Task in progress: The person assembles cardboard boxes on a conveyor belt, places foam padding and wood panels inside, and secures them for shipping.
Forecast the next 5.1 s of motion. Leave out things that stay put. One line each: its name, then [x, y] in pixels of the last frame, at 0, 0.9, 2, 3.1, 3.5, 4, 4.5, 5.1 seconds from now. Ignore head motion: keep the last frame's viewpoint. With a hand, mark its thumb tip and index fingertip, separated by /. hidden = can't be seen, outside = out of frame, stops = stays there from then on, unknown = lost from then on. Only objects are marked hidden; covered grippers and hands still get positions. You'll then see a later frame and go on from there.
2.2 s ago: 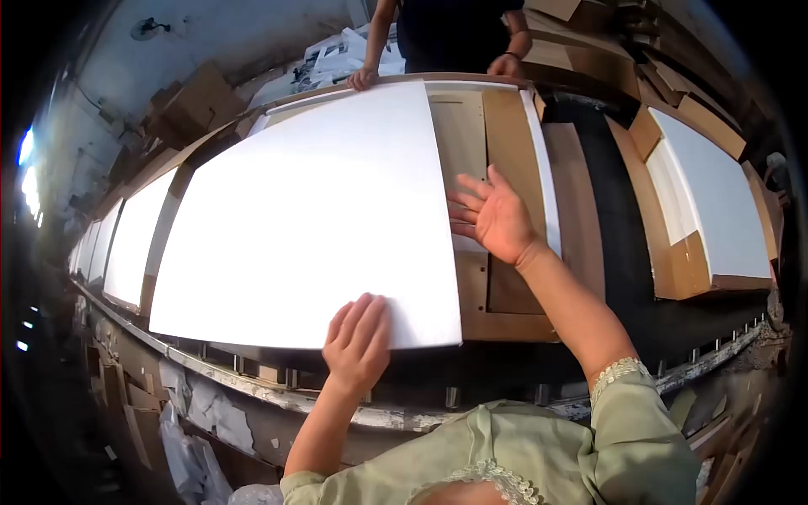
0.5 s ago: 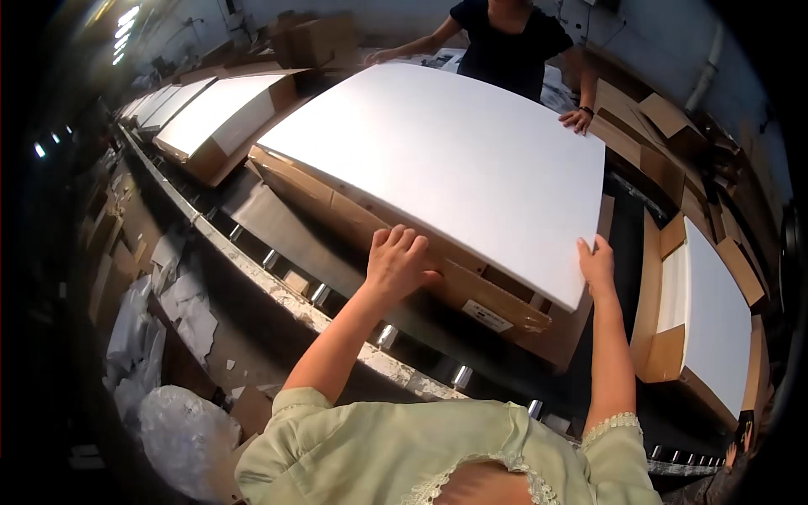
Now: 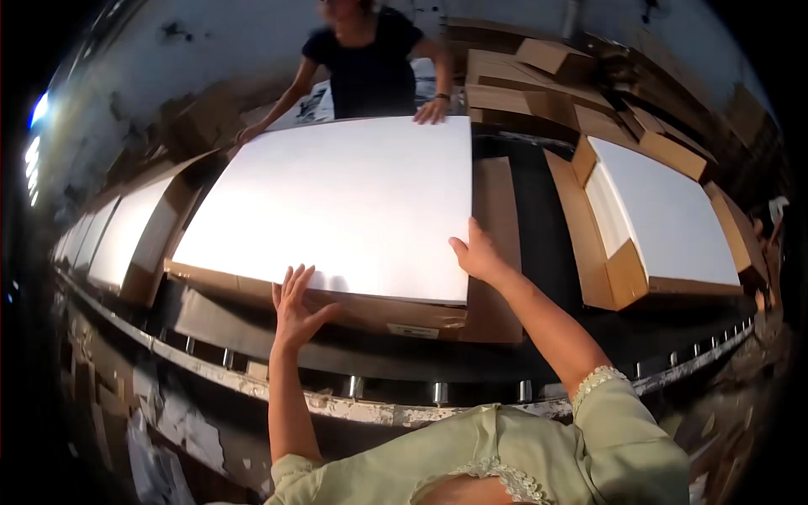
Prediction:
large white foam sheet: [347, 202] [331, 197] [691, 238] [728, 212] [754, 222] [692, 253] [463, 282] [461, 300]
long brown cardboard spacer box: [495, 204] [495, 204] [495, 204] [495, 204] [495, 204] [495, 204] [495, 204] [701, 243]
left hand: [339, 308]/[313, 269] [320, 267]/[307, 249] [655, 304]/[665, 273] [713, 292]/[697, 291] [734, 299]/[725, 292] [693, 399]/[676, 386] [481, 409]/[458, 407] [469, 399]/[451, 392]
right hand: [455, 242]/[472, 226] [484, 228]/[502, 180] [708, 387]/[708, 382] [730, 253]/[724, 251] [758, 272]/[752, 262] [724, 322]/[716, 307] [702, 295]/[698, 268] [697, 304]/[690, 277]

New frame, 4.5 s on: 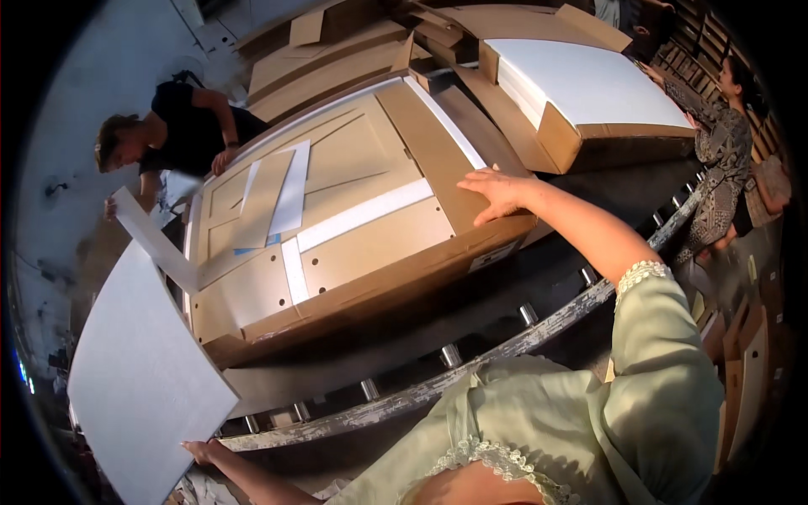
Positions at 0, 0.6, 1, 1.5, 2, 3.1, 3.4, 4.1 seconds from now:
large white foam sheet: [139, 379] [162, 379] [161, 373] [139, 352] [143, 321] [190, 339] [180, 321] [187, 334]
long brown cardboard spacer box: [438, 151] [439, 150] [431, 142] [356, 124] [324, 111] [382, 124] [381, 160] [347, 196]
left hand: [177, 439]/[185, 437] [171, 434]/[181, 429] [177, 419]/[187, 413] [175, 398]/[178, 398] [175, 392]/[168, 392] [200, 433]/[187, 436] [180, 444]/[177, 438] [209, 391]/[195, 389]
right hand: [484, 225]/[461, 184] [477, 246]/[425, 218] [466, 184]/[445, 164] [428, 94]/[425, 89] [389, 73]/[377, 58] [379, 124]/[370, 117] [383, 206]/[384, 201] [375, 244]/[369, 236]

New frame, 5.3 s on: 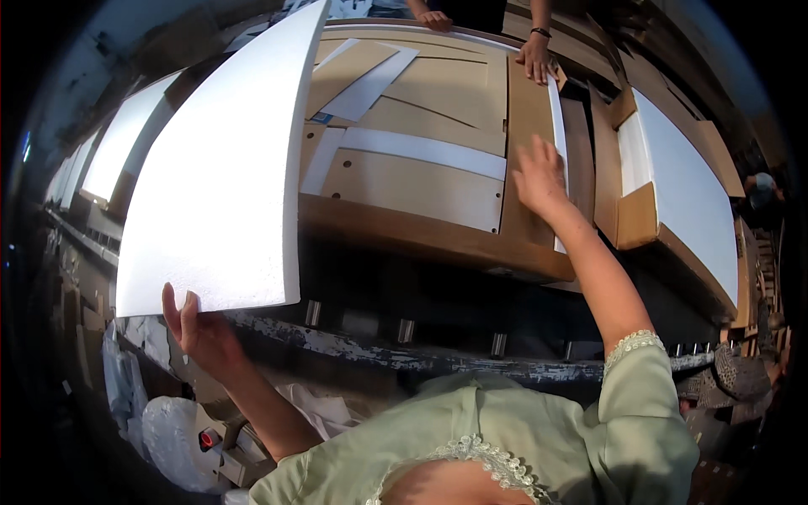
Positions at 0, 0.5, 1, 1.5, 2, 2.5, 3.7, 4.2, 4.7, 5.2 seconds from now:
large white foam sheet: [221, 183] [152, 174] [120, 94] [178, 61] [199, 59] [186, 80] [180, 77] [203, 70] [217, 61] [180, 67]
long brown cardboard spacer box: [530, 139] [520, 122] stops
left hand: [187, 298]/[167, 283] [117, 318]/[102, 298] [102, 196]/[91, 188] [146, 117]/[131, 113] [162, 107]/[150, 103] [149, 129]/[140, 125] [140, 150]/[128, 147] [164, 133]/[151, 130] [162, 135]/[151, 130] [120, 150]/[110, 141]
right hand: [514, 174]/[516, 153] [330, 177]/[333, 144] [326, 198]/[338, 155] [310, 193]/[323, 156] [316, 159]/[321, 143] [274, 164]/[278, 139] [360, 147]/[362, 118] [342, 173]/[350, 136] [334, 176]/[342, 135] [315, 166]/[324, 123]

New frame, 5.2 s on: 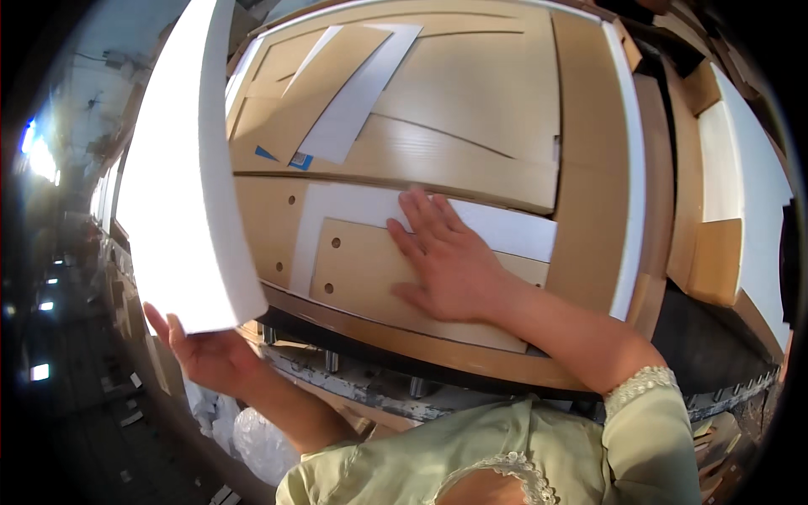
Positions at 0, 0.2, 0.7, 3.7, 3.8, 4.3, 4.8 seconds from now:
large white foam sheet: [183, 183] [155, 208] [137, 347] [121, 327] [122, 327] [118, 353] [121, 321]
left hand: [167, 327]/[147, 304] [165, 376]/[145, 349] [207, 498]/[178, 470] [162, 443]/[146, 421] [165, 449]/[148, 427] [180, 476]/[161, 456] [153, 407]/[143, 392]
right hand: [400, 286]/[398, 221] [391, 281]/[390, 218] [558, 282]/[549, 256] [576, 297]/[582, 290] [576, 299]/[581, 292] [532, 266]/[540, 254] [478, 172]/[496, 144]

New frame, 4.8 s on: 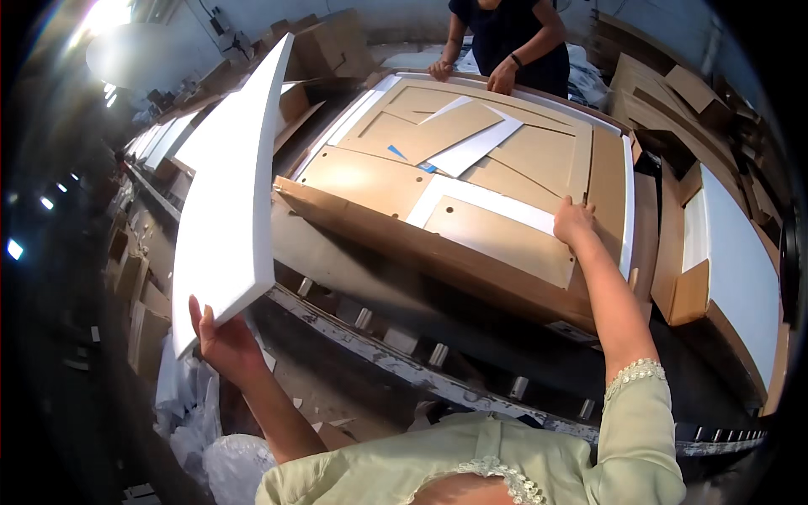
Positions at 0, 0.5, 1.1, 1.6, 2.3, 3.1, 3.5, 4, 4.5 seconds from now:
large white foam sheet: [230, 202] [213, 175] [234, 152] [225, 170] [254, 142] [286, 192] [288, 210] [315, 194] [310, 204]
long brown cardboard spacer box: [606, 196] [606, 196] [606, 196] [606, 196] [583, 200] [590, 198] [595, 200] [587, 196] [583, 194]
left hand: [203, 311]/[194, 292] [183, 293]/[179, 283] [193, 268]/[191, 259] [167, 313]/[164, 297] [173, 342]/[168, 307] [233, 396]/[232, 359] [246, 400]/[230, 370] [276, 357]/[258, 334] [270, 362]/[257, 339]
right hand: [564, 216]/[575, 202] [537, 211]/[559, 197] [523, 196]/[546, 185] [534, 218]/[545, 200] [528, 194]/[534, 186] [569, 234]/[559, 218] [544, 280]/[534, 267] [546, 281]/[528, 242] [544, 279]/[523, 246]

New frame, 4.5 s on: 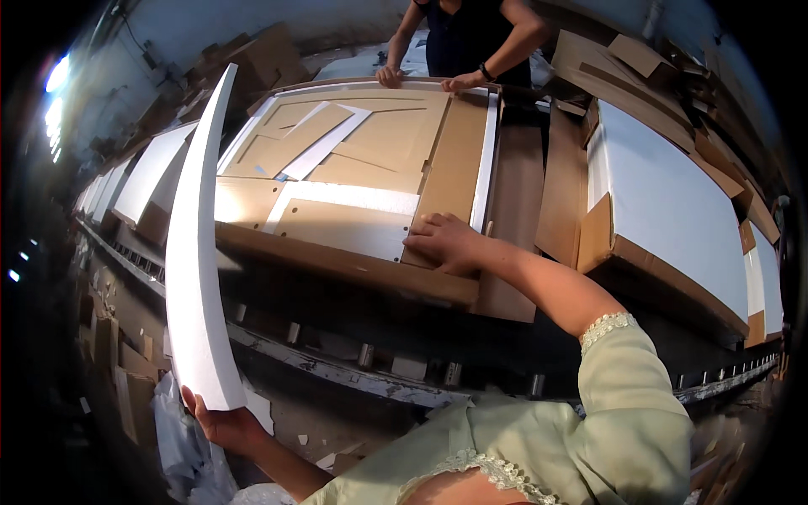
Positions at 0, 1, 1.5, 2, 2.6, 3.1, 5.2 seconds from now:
large white foam sheet: [193, 252] [153, 264] [201, 221] [242, 193] [241, 203] [230, 212] [245, 171]
long brown cardboard spacer box: [454, 170] [437, 83] [440, 73] [409, 75] [389, 68] [362, 77] hidden
thin translucent wrapping sheet: hidden [465, 185] [465, 185] [465, 185] [465, 185] [465, 185] [352, 139]
left hand: [193, 401]/[181, 383] [185, 444]/[170, 426] [183, 391]/[169, 371] [217, 287]/[198, 271] [216, 311]/[214, 302] [239, 316]/[221, 313] [318, 115]/[321, 116]
right hand: [438, 266]/[407, 240] [413, 52]/[408, 54] [406, 38]/[400, 42] [384, 35]/[379, 41] [373, 31]/[366, 37] [342, 38]/[337, 40] unknown

